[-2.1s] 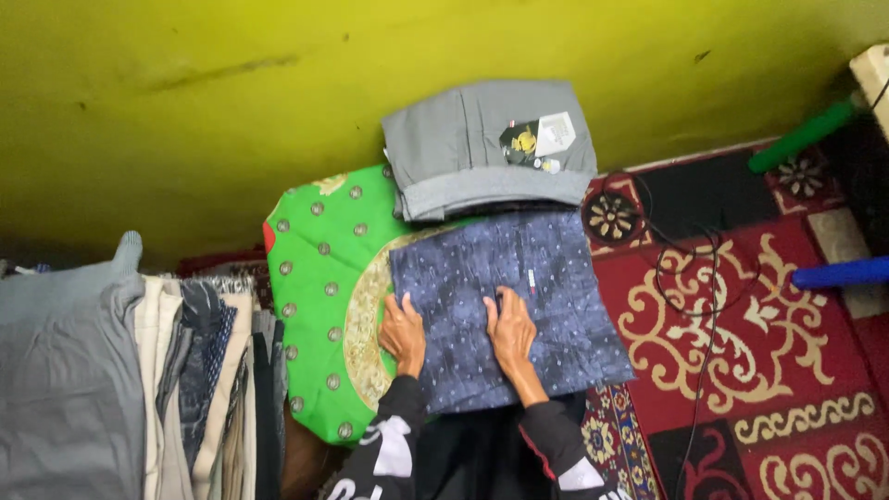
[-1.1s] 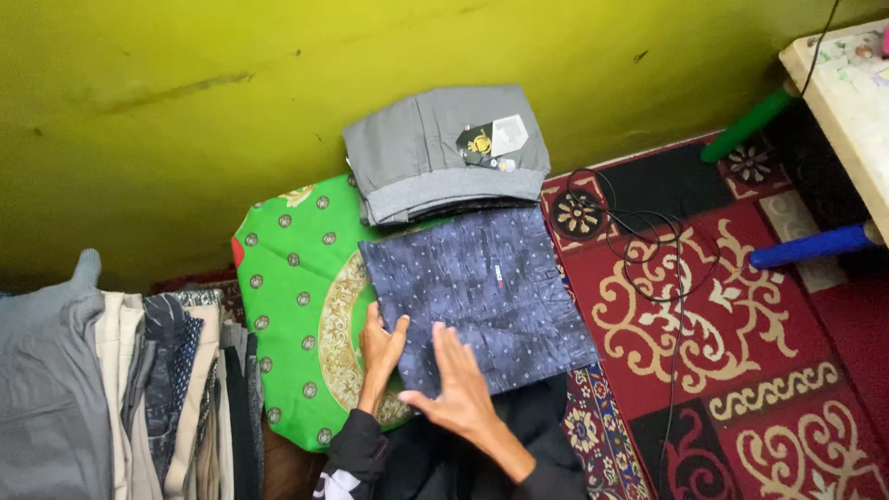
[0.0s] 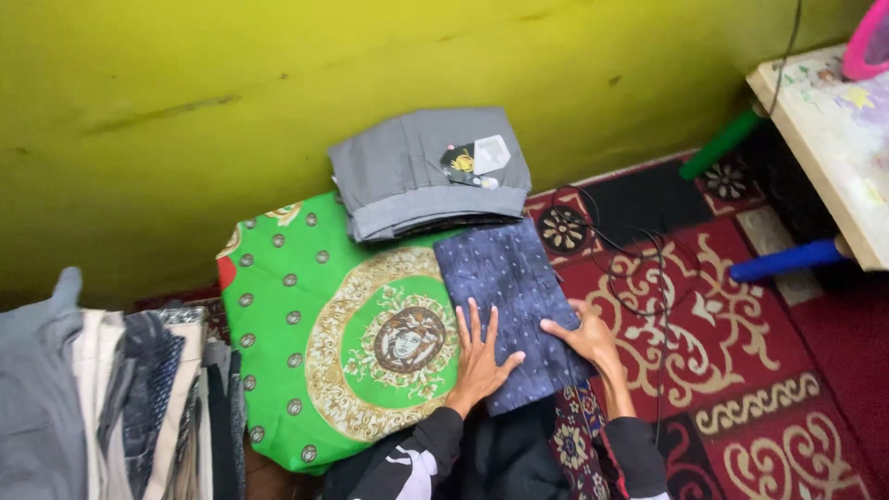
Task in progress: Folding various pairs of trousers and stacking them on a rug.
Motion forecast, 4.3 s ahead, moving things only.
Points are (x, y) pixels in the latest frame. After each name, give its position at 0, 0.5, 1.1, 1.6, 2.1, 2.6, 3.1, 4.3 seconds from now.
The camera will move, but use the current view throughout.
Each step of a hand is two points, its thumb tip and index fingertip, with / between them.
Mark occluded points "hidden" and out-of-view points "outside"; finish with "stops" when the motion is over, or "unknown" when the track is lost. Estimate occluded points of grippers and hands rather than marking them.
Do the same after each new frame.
navy patterned shorts: (511, 311) (512, 339) (421, 337) (420, 327) stops
left hand: (523, 356)/(494, 310) (490, 359)/(490, 311) (383, 365)/(345, 364) (360, 357)/(336, 350) (363, 374)/(350, 374) (352, 381)/(343, 380) (422, 341)/(410, 314) (435, 348)/(405, 312)
right hand: (542, 328)/(564, 310) (504, 349)/(518, 299) (492, 291)/(517, 275) (500, 317)/(513, 317) (504, 322)/(515, 326) (500, 331)/(515, 328) (498, 325)/(518, 333) (496, 340)/(498, 336)

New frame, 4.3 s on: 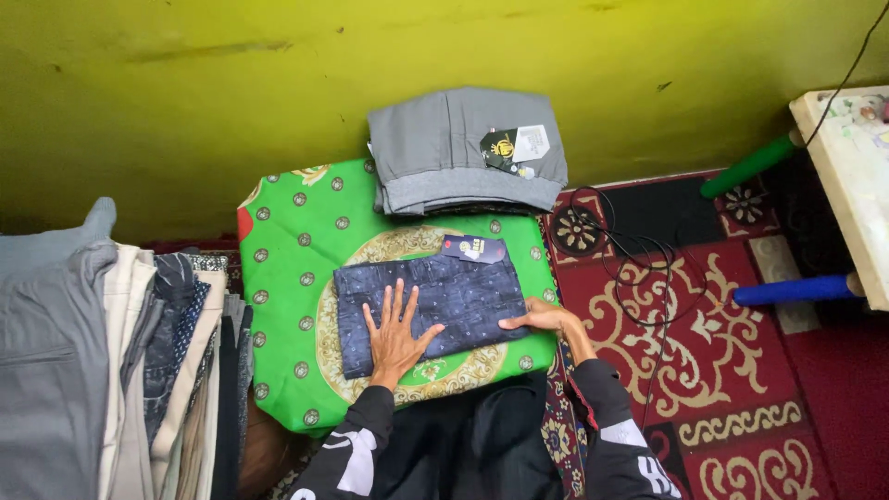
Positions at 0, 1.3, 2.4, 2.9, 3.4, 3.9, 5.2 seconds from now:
left hand: (442, 328)/(417, 289) (436, 308)/(423, 276) (428, 359)/(422, 317) (402, 350)/(428, 330) (408, 302)/(383, 272) (442, 325)/(415, 292) (434, 318)/(404, 276)
right hand: (503, 329)/(505, 324) (439, 314)/(447, 283) (442, 309)/(451, 279) (445, 311)/(454, 280) (445, 318)/(455, 286) (445, 316)/(452, 285) (428, 304)/(436, 271)

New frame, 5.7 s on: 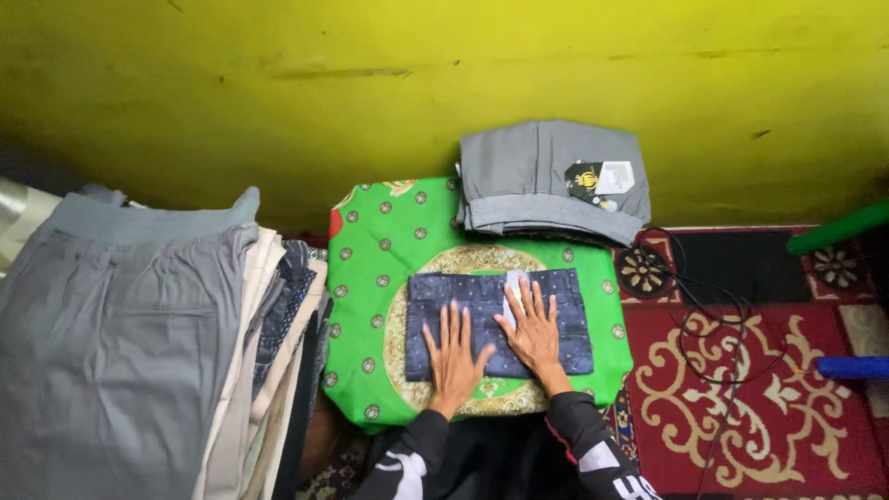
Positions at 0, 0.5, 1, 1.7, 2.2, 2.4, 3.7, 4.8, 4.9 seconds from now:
navy patterned shorts: (497, 324) (497, 324) (496, 328) (493, 325) (495, 323) (515, 320) (553, 185) (563, 178) (563, 178)
left hand: (494, 346)/(467, 310) (497, 353)/(468, 318) (423, 364)/(401, 341) (453, 378)/(447, 351) (476, 358)/(503, 352) (407, 332)/(450, 317) (504, 164)/(514, 143) (508, 182)/(499, 156) (506, 183)/(498, 156)
right hand: (495, 318)/(506, 286) (497, 335)/(512, 302) (560, 348)/(588, 324) (564, 336)/(568, 332) (560, 325)/(556, 312) (587, 336)/(589, 307) (585, 176)/(596, 149) (524, 199)/(544, 169) (530, 198)/(544, 169)

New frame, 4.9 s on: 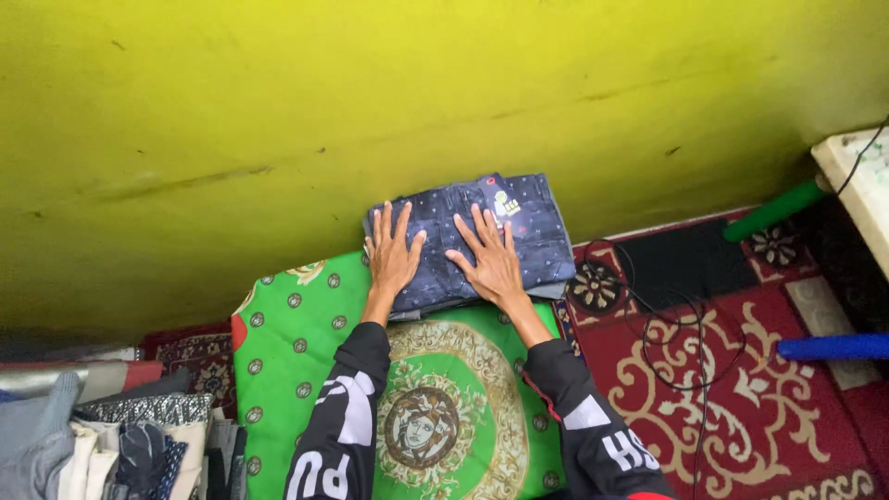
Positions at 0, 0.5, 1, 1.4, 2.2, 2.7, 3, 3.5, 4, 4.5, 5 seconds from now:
grey elastic-waist shorts: (31, 447) (31, 447) (31, 447) (31, 447) (31, 447) (31, 447) (128, 462) (119, 458) (146, 456) (231, 414) (366, 393)
left hand: (422, 235)/(409, 206) (462, 306)/(458, 259) (437, 247)/(422, 219) (428, 239)/(402, 214) (460, 274)/(425, 242) (296, 409)/(277, 389) (187, 499)/(126, 487) outside outside outside outside
right hand: (447, 254)/(457, 218) (477, 289)/(478, 249) (460, 259)/(466, 223) (440, 241)/(450, 206) (472, 275)/(480, 235) (394, 279)/(402, 248) (155, 328)/(190, 283) (51, 340)/(54, 338) (130, 420)/(164, 402) (289, 389)/(271, 350) (591, 431)/(575, 368)

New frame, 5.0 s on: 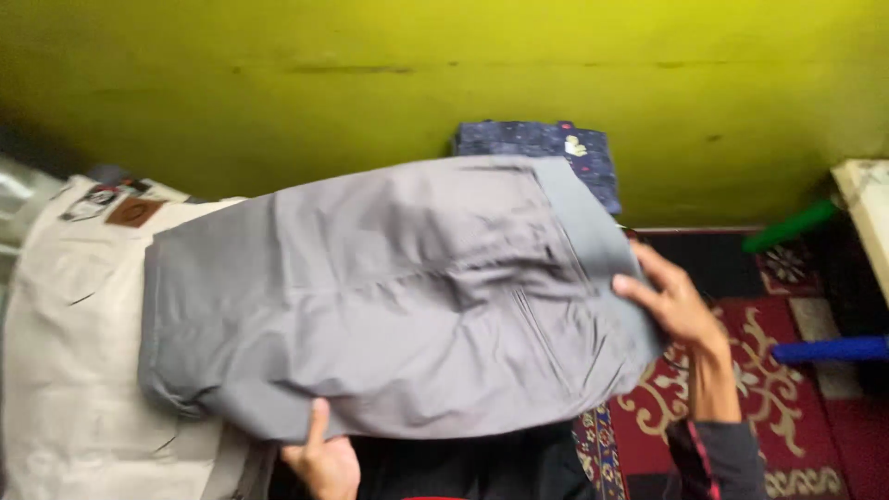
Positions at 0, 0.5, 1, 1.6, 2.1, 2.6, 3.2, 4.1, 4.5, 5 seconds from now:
grey elastic-waist shorts: (403, 299) (461, 325) (470, 321) (460, 321) (454, 315) (475, 317) (473, 320) (466, 313) stops
left hand: (318, 410)/(295, 393) (358, 368)/(351, 365) (347, 370)/(346, 363) (336, 375)/(343, 395) (548, 380)/(533, 380) (433, 270)/(440, 250) (413, 301)/(409, 291) (374, 321)/(351, 297) (438, 249)/(421, 226) (376, 282)/(356, 261)
right hand: (618, 290)/(612, 247) (595, 317)/(597, 315) (614, 308)/(617, 284) (488, 313)/(499, 281) (573, 287)/(519, 279) (518, 293)/(534, 270) (484, 298)/(493, 273) stops

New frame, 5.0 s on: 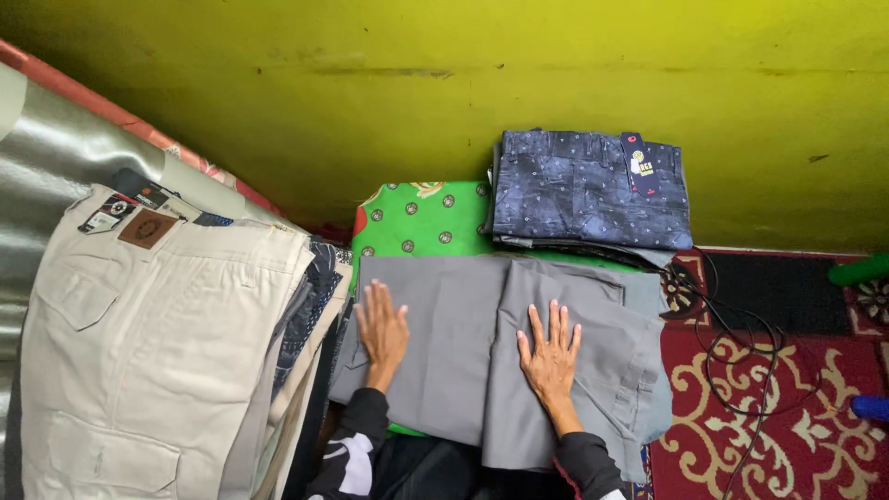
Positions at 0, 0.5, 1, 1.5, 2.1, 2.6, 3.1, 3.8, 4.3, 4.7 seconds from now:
grey elastic-waist shorts: (497, 354) (497, 354) (497, 354) (497, 354) (497, 354) (496, 358) (506, 371) (496, 352) stops
left hand: (403, 307)/(383, 284) (492, 304)/(471, 275) (462, 394)/(451, 360) (491, 317)/(506, 294) (471, 350)/(463, 317) (462, 429)/(463, 398) (452, 479)/(446, 452) (452, 428)/(447, 421) (578, 486)/(593, 465) (468, 439)/(479, 407)
right hand: (519, 334)/(530, 307) (522, 337)/(536, 308) (519, 336)/(533, 306) (521, 334)/(532, 308) (519, 338)/(529, 312) (604, 442)/(647, 430) (388, 399)/(404, 340) (575, 467)/(564, 440) (571, 390)/(571, 385) (572, 393)/(573, 392)

